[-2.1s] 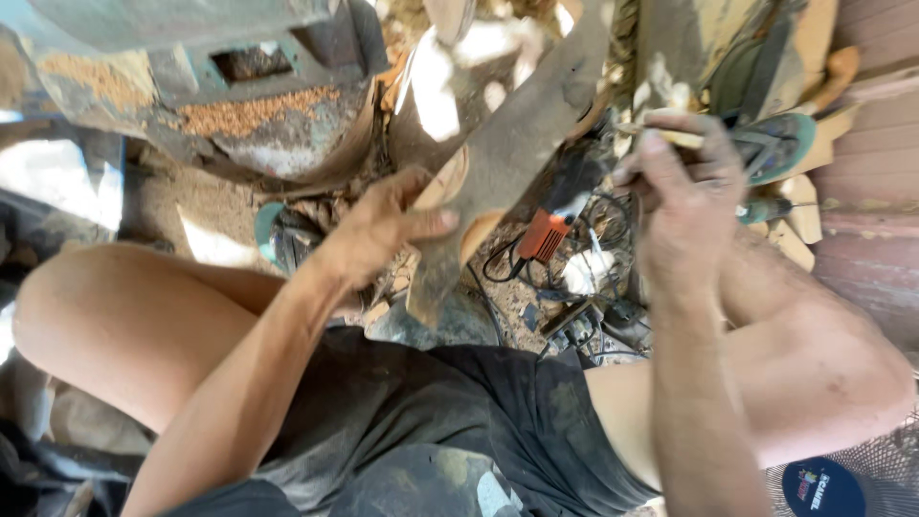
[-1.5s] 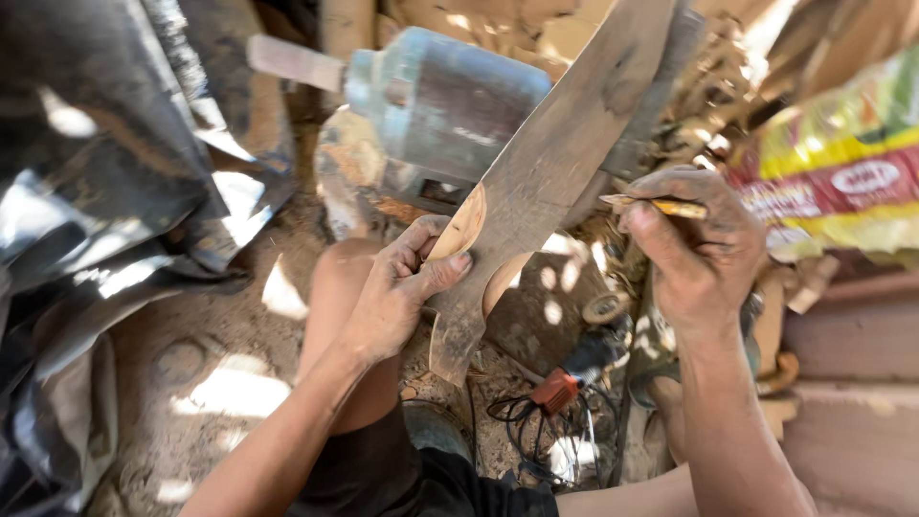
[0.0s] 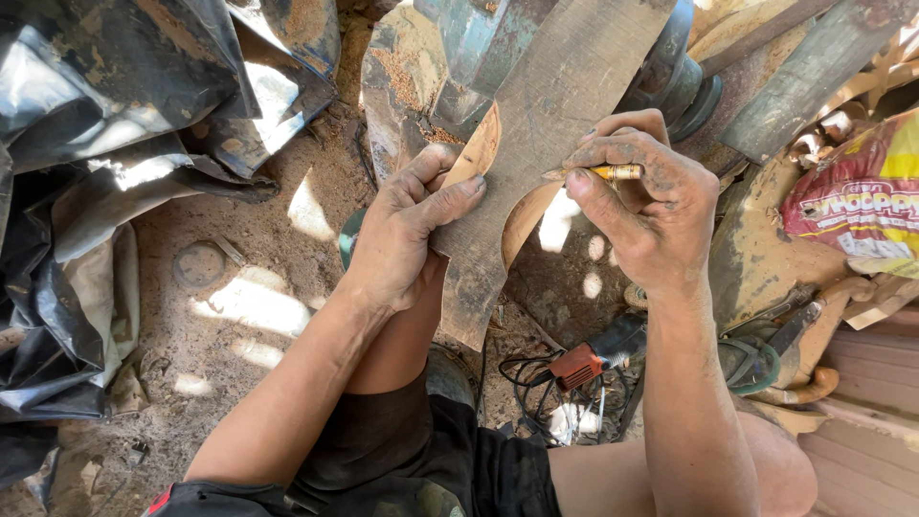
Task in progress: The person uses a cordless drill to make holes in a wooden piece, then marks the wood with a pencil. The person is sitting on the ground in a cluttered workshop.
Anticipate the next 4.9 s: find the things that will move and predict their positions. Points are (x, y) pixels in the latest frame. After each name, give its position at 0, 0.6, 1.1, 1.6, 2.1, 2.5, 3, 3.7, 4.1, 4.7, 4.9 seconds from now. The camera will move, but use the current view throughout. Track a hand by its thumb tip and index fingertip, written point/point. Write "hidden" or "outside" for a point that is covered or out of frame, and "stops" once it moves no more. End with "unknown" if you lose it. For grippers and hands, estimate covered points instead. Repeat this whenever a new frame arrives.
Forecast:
curved flat wooden piece: (563, 89) (571, 89) (573, 90) (571, 97) (574, 97) (573, 101) (577, 111) stops
short yellow pencil: (595, 172) (610, 166) (611, 169) (614, 158) (632, 142) (621, 56) (635, 50) (630, 45) (624, 45) (630, 57) (637, 76)
left hand: (476, 182)/(485, 164) (488, 186)/(494, 160) (497, 193)/(495, 183) (498, 199)/(494, 178) (500, 204)/(488, 184) (504, 207)/(505, 186) (479, 191)/(488, 173) (474, 201)/(486, 182) (475, 198)/(497, 193) (473, 199)/(492, 180) (474, 200)/(496, 188)
right hand: (570, 178)/(577, 168) (591, 168)/(594, 157) (593, 173)/(599, 158) (597, 156)/(603, 145) (619, 133)/(616, 125) (604, 64)/(603, 56) (615, 52)/(616, 50) (613, 46)/(611, 49) (606, 45)/(604, 39) (612, 55)/(609, 59) (620, 74)/(614, 87)

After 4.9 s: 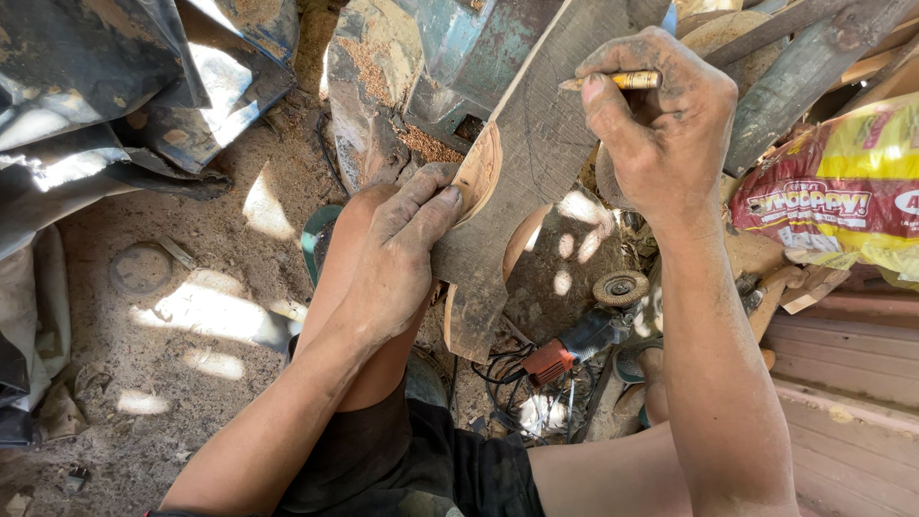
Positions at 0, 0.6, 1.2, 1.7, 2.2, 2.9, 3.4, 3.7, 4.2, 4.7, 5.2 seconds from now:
curved flat wooden piece: (546, 115) (541, 112) (545, 108) (540, 103) (548, 107) (483, 151) (517, 225) (540, 274) (578, 305) (580, 309) (612, 298)
short yellow pencil: (612, 80) (603, 126) (596, 171) (589, 177) (702, 211) (722, 256) hidden hidden hidden hidden hidden
left hand: (449, 201)/(469, 188) (447, 196)/(466, 191) (440, 195)/(447, 182) (434, 187)/(455, 175) (501, 160)/(486, 136) (521, 213)/(531, 211) (545, 300)/(569, 270) (515, 295)/(565, 279) (522, 275)/(556, 286) (528, 335)/(544, 295) (532, 348)/(554, 301)
right hand: (595, 78)/(589, 90) (586, 125)/(580, 134) (574, 179)/(573, 172) (565, 189)/(561, 183) (677, 210)/(669, 194) (682, 249)/(720, 222) (748, 211)/(722, 209) (781, 221)/(745, 227) (774, 231)/(751, 225) (772, 228)/(743, 216) (813, 243)/(775, 214)

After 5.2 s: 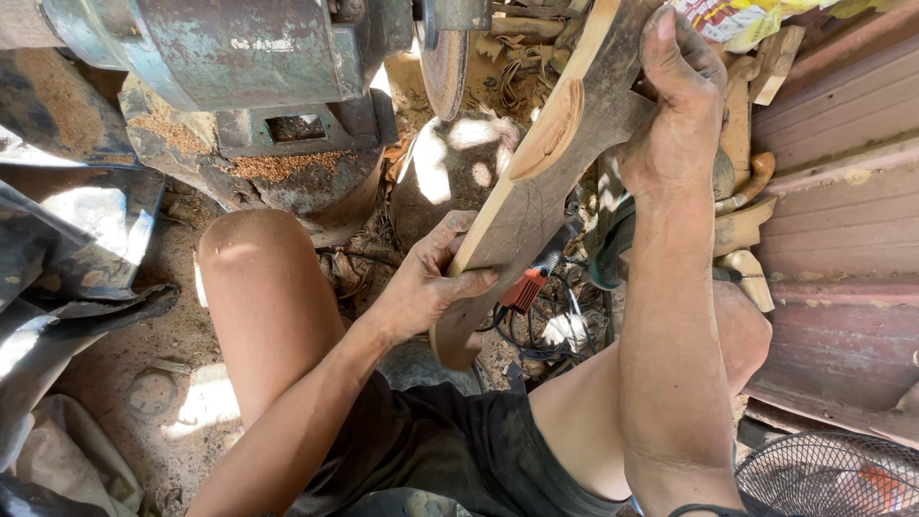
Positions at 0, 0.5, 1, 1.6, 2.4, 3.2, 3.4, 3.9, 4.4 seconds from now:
curved flat wooden piece: (537, 195) (543, 200) (537, 198) (533, 193) (504, 196) (457, 196) stops
short yellow pencil: hidden hidden hidden hidden (633, 86) (501, 295) (485, 288) (443, 305) hidden
left hand: (495, 280)/(498, 226) (503, 275)/(505, 230) (495, 268)/(500, 228) (488, 258)/(492, 225) (479, 230)/(480, 216) (460, 178)/(448, 160) (441, 192)/(425, 165) (438, 288)/(441, 299) (383, 310)/(390, 305)
right hand: (671, 29)/(633, 21) (680, 44)/(644, 23) (697, 49)/(654, 20) (688, 52)/(647, 30) (622, 77)/(609, 70) (498, 291)/(497, 285) (479, 284)/(483, 282) (431, 303)/(441, 300) (542, 253)/(568, 257)

